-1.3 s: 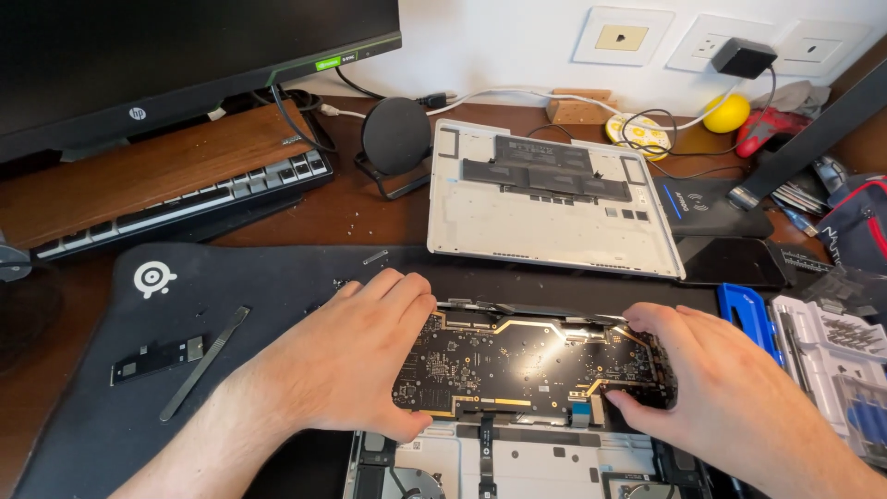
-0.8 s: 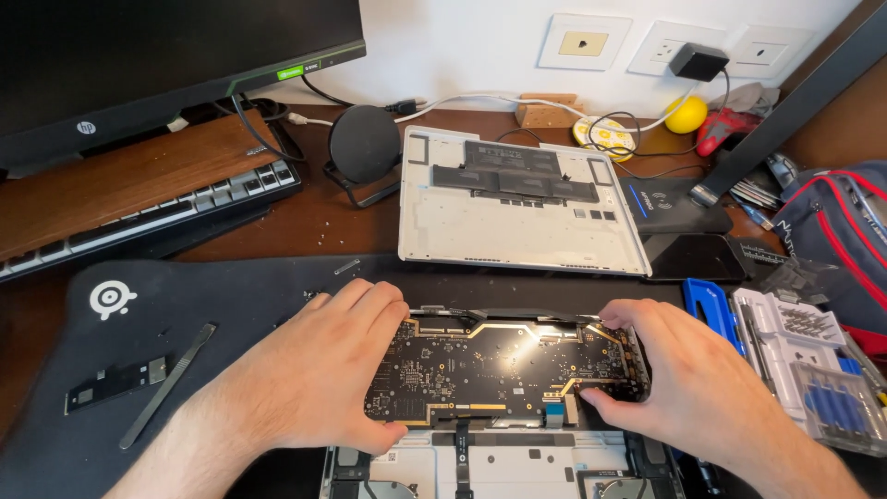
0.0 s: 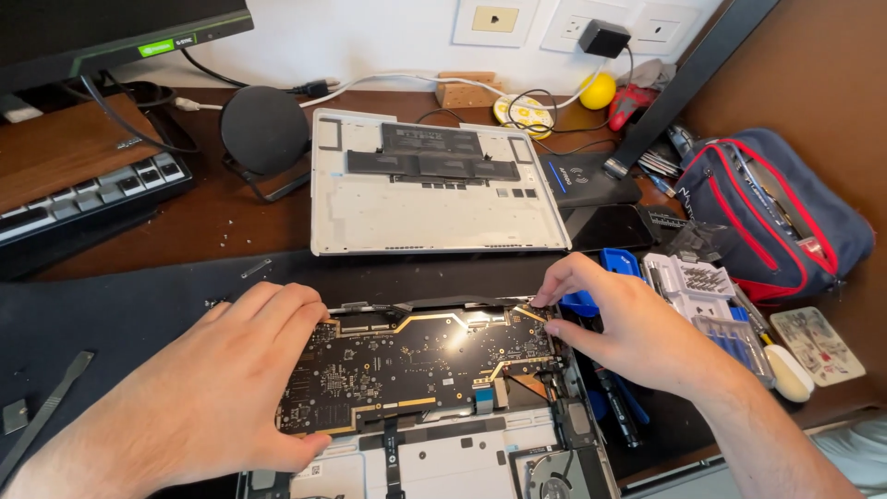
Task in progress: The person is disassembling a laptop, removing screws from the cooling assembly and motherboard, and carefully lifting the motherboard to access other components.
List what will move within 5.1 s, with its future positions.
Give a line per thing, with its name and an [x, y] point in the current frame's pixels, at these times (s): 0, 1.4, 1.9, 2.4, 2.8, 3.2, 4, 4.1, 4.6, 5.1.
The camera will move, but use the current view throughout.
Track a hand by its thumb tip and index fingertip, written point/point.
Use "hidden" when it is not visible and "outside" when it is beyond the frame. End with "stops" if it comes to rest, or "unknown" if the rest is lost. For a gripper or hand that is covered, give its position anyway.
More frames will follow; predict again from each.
left hand: [333, 437]/[319, 310] [329, 443]/[321, 311] [328, 444]/[321, 314] [324, 442]/[320, 319] [352, 386]/[350, 320] outside/[557, 438] outside/[568, 458] outside/[581, 479] outside outside/[545, 473]
right hand: [549, 328]/[546, 298] [558, 323]/[547, 307] [554, 336]/[544, 313] [580, 330]/[564, 305] [683, 431]/[687, 422] outside/[640, 490] [648, 454]/[656, 438] [631, 446]/[649, 427] [653, 430]/[671, 406] [646, 411]/[639, 365]

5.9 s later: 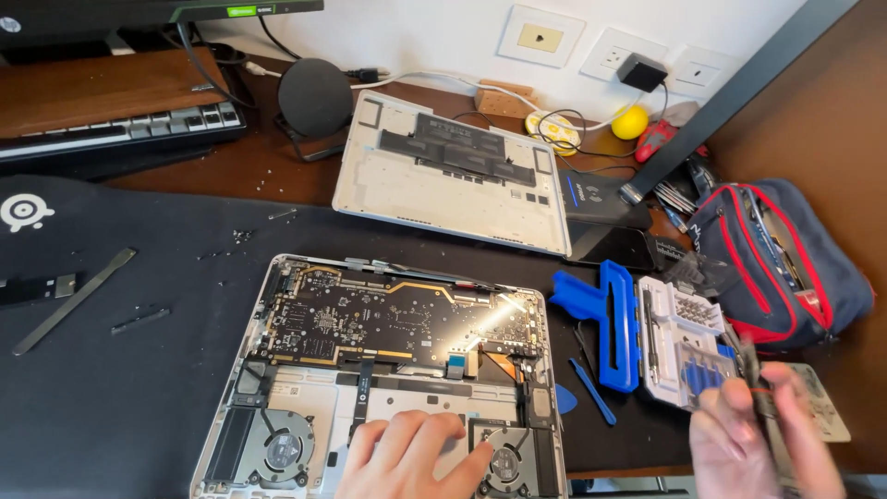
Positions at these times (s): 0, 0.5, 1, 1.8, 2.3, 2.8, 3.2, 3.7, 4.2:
black precision screwdriver with red ring: [759, 395] [581, 429] [546, 411] [534, 406] [539, 409] hidden hidden hidden hidden
left hand: [485, 453]/[481, 449] [490, 448]/[484, 450] [490, 460]/[484, 453] [505, 446]/[559, 378] [579, 454]/[568, 419] [590, 443]/[597, 444] [573, 435]/[558, 470] [511, 497]/[578, 495] [473, 430]/[475, 427]
right hand: [775, 388]/[768, 379] [551, 417]/[527, 428] [517, 403]/[513, 415] [511, 436]/[511, 436] [534, 436]/[548, 445] [549, 430]/[565, 429] [552, 441]/[562, 428] [517, 451]/[536, 429] [506, 432]/[528, 408]

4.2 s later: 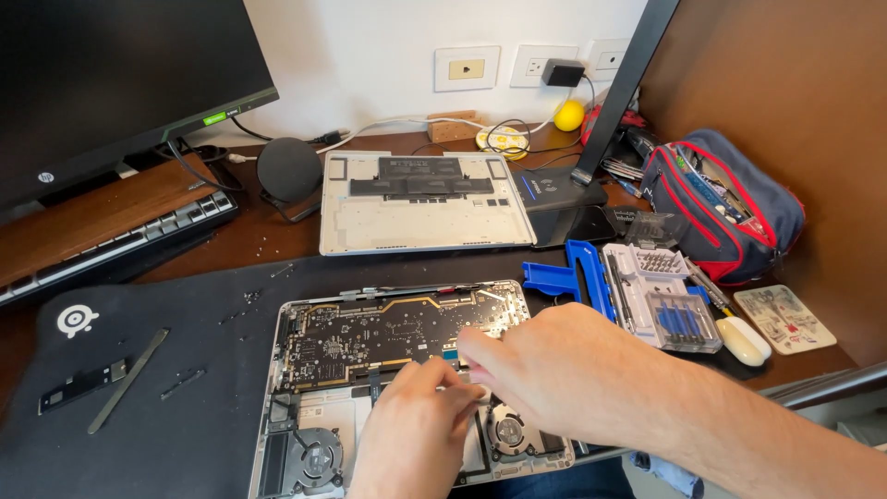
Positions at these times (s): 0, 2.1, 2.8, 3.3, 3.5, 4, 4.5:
black precision screwdriver with red ring: hidden [569, 372] [359, 385] [345, 387] [319, 387] hidden hidden
left hand: [469, 405]/[470, 402] [176, 448]/[181, 441] [302, 478]/[283, 435] [314, 477]/[267, 417] [311, 472]/[245, 404] [229, 416]/[259, 360] [313, 439]/[302, 369]
right hand: [476, 386]/[492, 364] [604, 365]/[589, 365] [360, 373]/[371, 372] [339, 383]/[356, 382] [302, 406]/[308, 374] [301, 403]/[310, 397] [271, 425]/[317, 385]

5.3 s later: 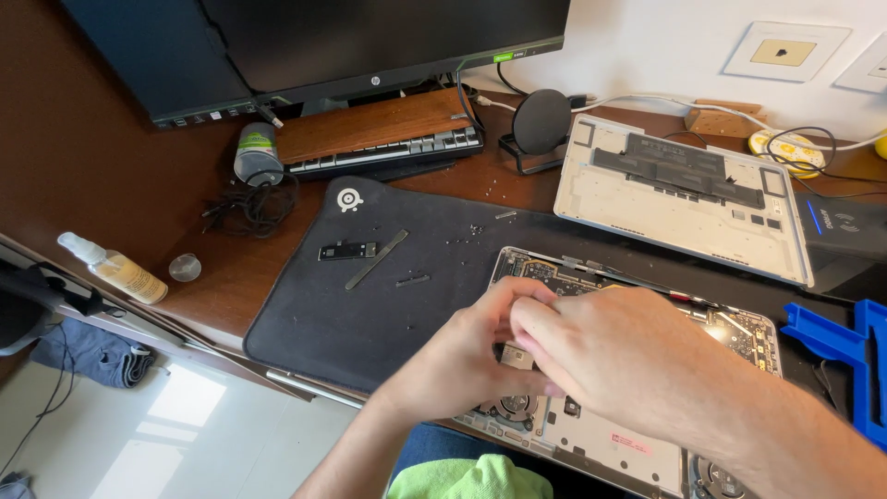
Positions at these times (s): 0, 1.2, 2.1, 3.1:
black precision screwdriver with red ring: hidden [567, 359] [666, 378] hidden
left hand: [552, 384]/[554, 317] [530, 366]/[534, 376] [540, 372]/[537, 388] [543, 369]/[541, 385]
right hand: [529, 356]/[544, 343] [581, 364]/[560, 346] [677, 376]/[670, 367] unknown

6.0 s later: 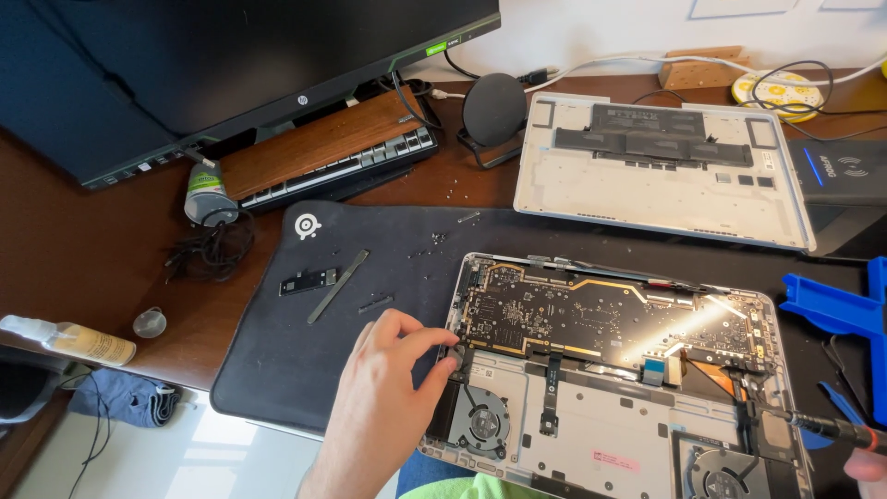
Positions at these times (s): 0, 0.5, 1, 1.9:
left hand: [449, 359]/[454, 336] [460, 367]/[470, 352] [458, 363]/[456, 337] [455, 360]/[458, 317]

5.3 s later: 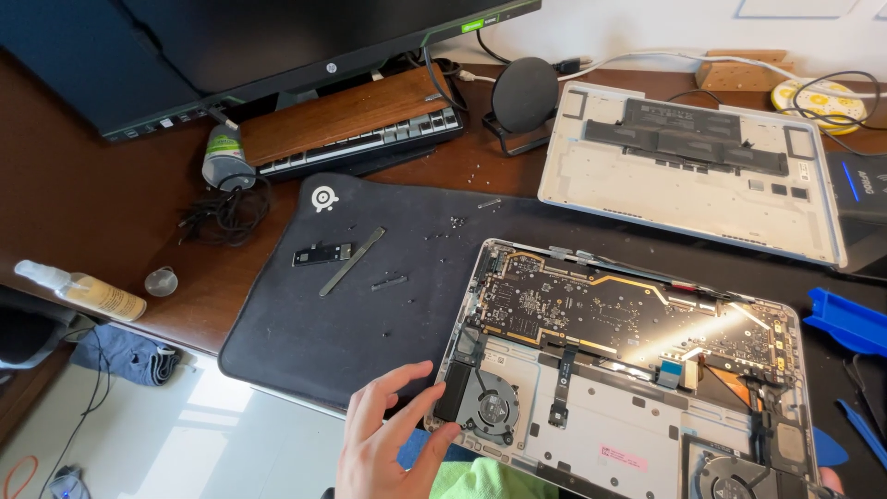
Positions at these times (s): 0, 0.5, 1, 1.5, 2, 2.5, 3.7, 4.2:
black precision screwdriver with red ring: hidden hidden [605, 414] [493, 388] [550, 369] [539, 417] [439, 375] hidden
open silver laptop chassis with fans: [621, 377] [607, 373] [617, 355] stops
left hand: [453, 421]/[444, 383] [426, 413]/[422, 379] [431, 411]/[434, 457] [429, 406]/[454, 432] [437, 422]/[440, 459] [421, 413]/[405, 403] [423, 409]/[408, 395] [390, 397]/[413, 371]

